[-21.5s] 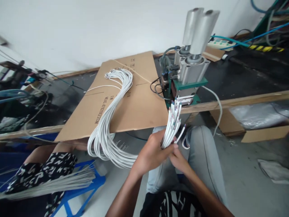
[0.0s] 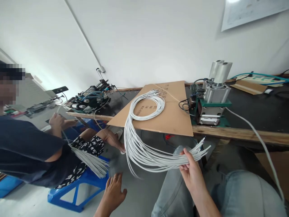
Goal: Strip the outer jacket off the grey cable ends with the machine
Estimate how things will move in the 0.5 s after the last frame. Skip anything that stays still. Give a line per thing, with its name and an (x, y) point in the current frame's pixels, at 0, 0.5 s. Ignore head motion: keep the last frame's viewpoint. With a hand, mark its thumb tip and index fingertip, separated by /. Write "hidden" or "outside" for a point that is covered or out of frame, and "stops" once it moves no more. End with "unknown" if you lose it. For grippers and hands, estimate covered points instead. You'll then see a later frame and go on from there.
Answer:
left hand: (123, 186)/(124, 171) (162, 172)/(168, 157)

